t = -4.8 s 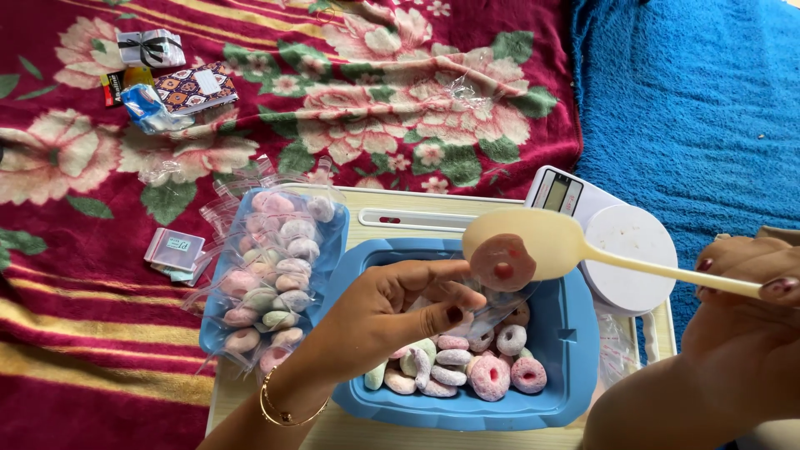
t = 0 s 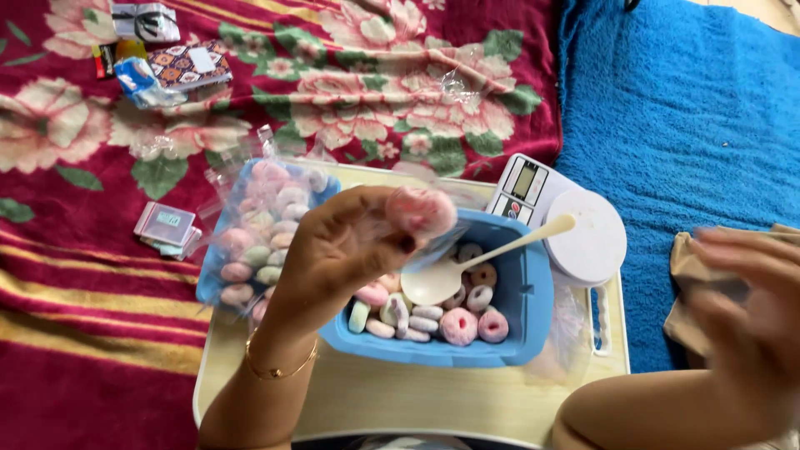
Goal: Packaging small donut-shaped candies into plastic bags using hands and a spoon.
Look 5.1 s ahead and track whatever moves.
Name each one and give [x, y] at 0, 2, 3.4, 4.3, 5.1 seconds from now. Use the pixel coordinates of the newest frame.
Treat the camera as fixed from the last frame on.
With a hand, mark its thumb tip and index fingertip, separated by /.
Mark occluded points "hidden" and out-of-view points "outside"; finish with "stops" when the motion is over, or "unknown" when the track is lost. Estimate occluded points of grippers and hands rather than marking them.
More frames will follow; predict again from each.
cream plastic spoon: [481, 259] [595, 196] [534, 243] [516, 249] [516, 249]
pink ring candy: [421, 212] [434, 217] [366, 198] [364, 201] hidden
small clear zip bag: [415, 210] [418, 215] [374, 182] [363, 181] [340, 183]
left hand: [406, 248]/[407, 206] [429, 225]/[432, 193] [376, 187]/[371, 163] [339, 187]/[345, 153] [148, 192]/[131, 140]
right hand: [724, 297]/[713, 265] [711, 271]/[672, 263] [623, 216]/[635, 198] [599, 198]/[607, 179] [283, 181]/[274, 174]

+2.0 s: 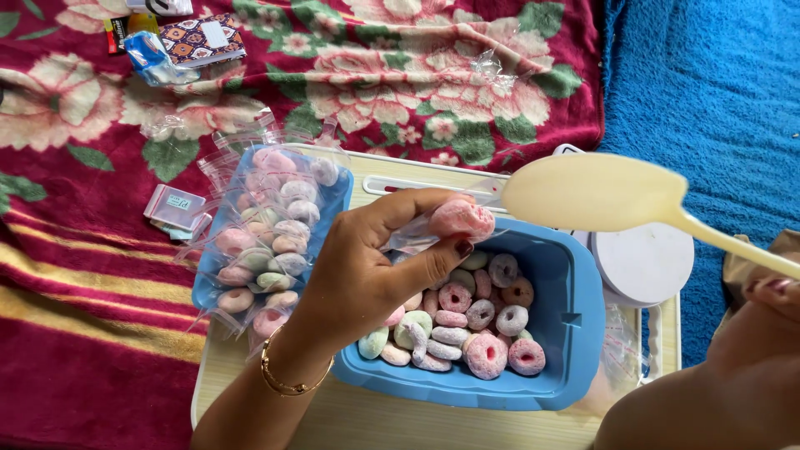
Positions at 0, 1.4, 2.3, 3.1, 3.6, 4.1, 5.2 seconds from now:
cream plastic spoon: [669, 210] [584, 262] [554, 263] stops
pink ring candy: [461, 221] [384, 198] [382, 203] hidden hidden hidden [337, 212]
small clear zip bag: [444, 222] [393, 184] [381, 184] [361, 185] hidden hidden [336, 205]
left hand: [461, 251]/[467, 208] [394, 201]/[389, 169] [343, 210]/[354, 159] [63, 222]/[46, 144] outside outside [161, 201]/[170, 166]
right hand: outside/[769, 299] [711, 240]/[729, 217] [688, 219]/[698, 193] [276, 190]/[266, 181] [275, 177]/[278, 175] [327, 187]/[321, 186] [649, 221]/[664, 189]

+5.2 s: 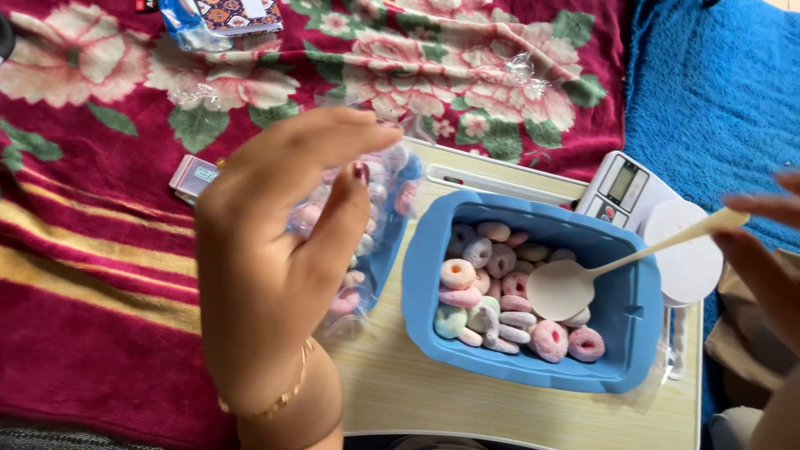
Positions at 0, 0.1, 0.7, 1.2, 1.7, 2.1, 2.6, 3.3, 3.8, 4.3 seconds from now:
small clear zip bag: hidden hidden hidden hidden hidden hidden hidden hidden [640, 324] [744, 327]
left hand: [357, 169]/[380, 135] [398, 171]/[420, 140] [417, 185]/[392, 178] [382, 160]/[371, 162] [377, 162]/[366, 168] [401, 188]/[391, 129] [382, 185]/[365, 128] [480, 344]/[488, 297] [493, 351]/[496, 315] [546, 374]/[555, 344]
right hand: [721, 230]/[735, 202] [723, 299]/[760, 258] [690, 379]/[701, 370] [671, 368]/[679, 364] [670, 368]/[678, 363] [669, 368]/[678, 365] [670, 368]/[678, 364] [668, 373]/[672, 362] [610, 355]/[612, 345] [745, 380]/[757, 375]

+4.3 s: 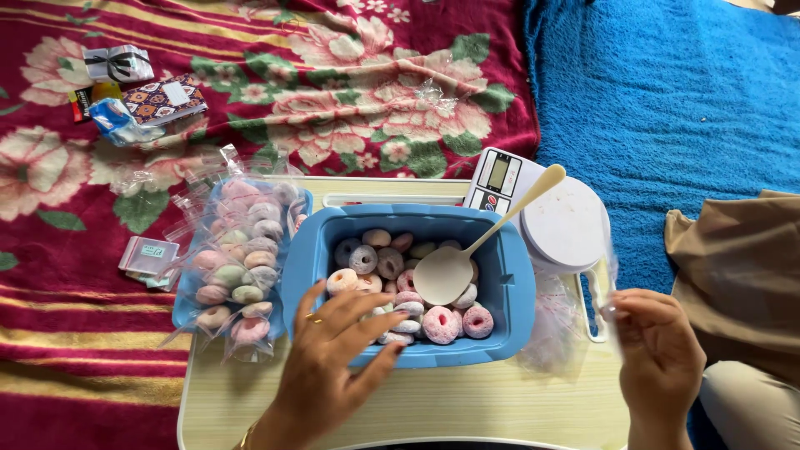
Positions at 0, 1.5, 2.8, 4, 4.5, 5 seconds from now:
small clear zip bag: [608, 269] [691, 257] [477, 245] [443, 239] [440, 232] [368, 214]
left hand: [400, 347]/[404, 318] [396, 251]/[403, 205] [432, 280]/[433, 203] [408, 234]/[415, 236] [416, 261]/[408, 205] [353, 211]/[356, 198]
right hand: [614, 316]/[620, 309] [750, 272]/[732, 282] [461, 255]/[463, 241] [471, 220]/[470, 213] [468, 243]/[468, 237] [559, 183]/[576, 142]

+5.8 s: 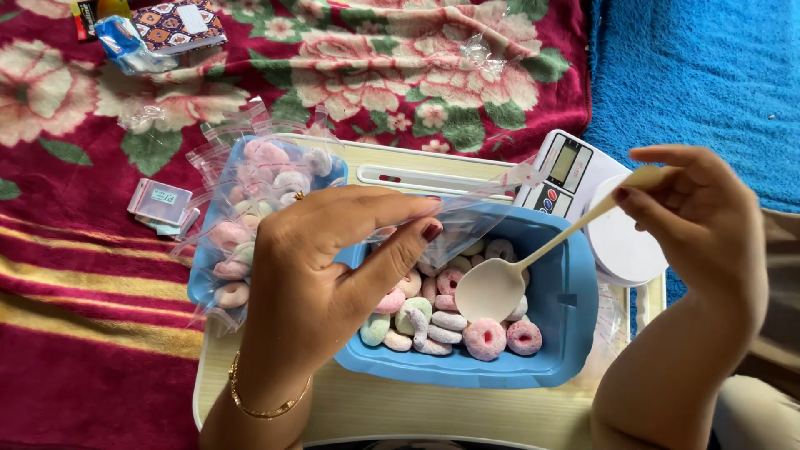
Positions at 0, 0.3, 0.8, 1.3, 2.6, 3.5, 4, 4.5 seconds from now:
cream plastic spoon: [550, 244] [570, 262] [532, 245] [529, 233] [608, 233] [606, 218] [609, 211] [597, 215]
small clear zip bag: [460, 222] [464, 219] [459, 219] [453, 216] [447, 227] [460, 238] [448, 220] [445, 197]
grey-purple ring candy: hidden hidden hidden [430, 259] [514, 249] [497, 206] [486, 192] [451, 199]
left hand: [431, 226]/[435, 209] [432, 225]/[434, 205] [432, 223]/[435, 207] [428, 222]/[431, 207] [425, 230]/[424, 186] [476, 250]/[478, 190] [469, 241]/[475, 179] [456, 225]/[458, 168]
right hand: [621, 194]/[633, 156] [652, 247]/[628, 251] [603, 259]/[580, 251] [603, 225]/[575, 227] [791, 225]/[771, 223] outside/[722, 270] outside/[727, 278] unknown

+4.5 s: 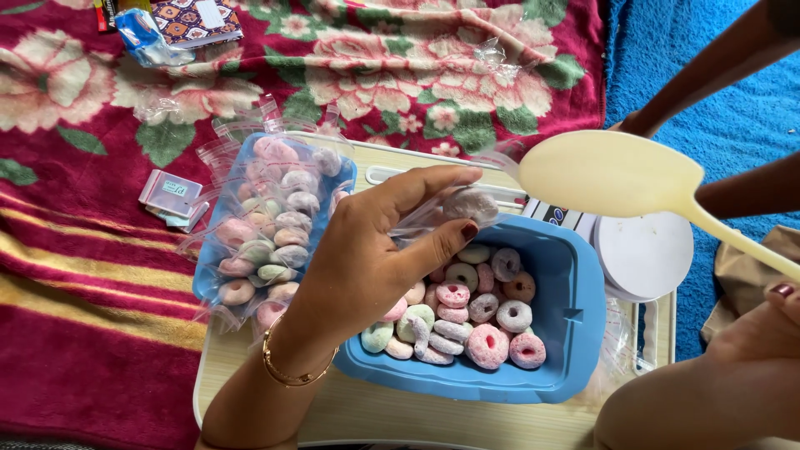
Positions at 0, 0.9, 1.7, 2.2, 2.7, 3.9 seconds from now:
cream plastic spoon: [614, 227] [575, 241] [528, 285] [540, 326] [560, 402] [560, 402]
small clear zip bag: [460, 202] [416, 130] [464, 210] [487, 260] [454, 312] [464, 336]
grey-purple ring candy: [470, 207] [427, 159] [464, 245] [503, 318] [458, 369] [472, 386]
left hand: [470, 232]/[474, 174] [427, 187]/[409, 103] [471, 256]/[478, 175] [509, 306]/[516, 234] [481, 340]/[472, 273] [477, 360]/[474, 301]

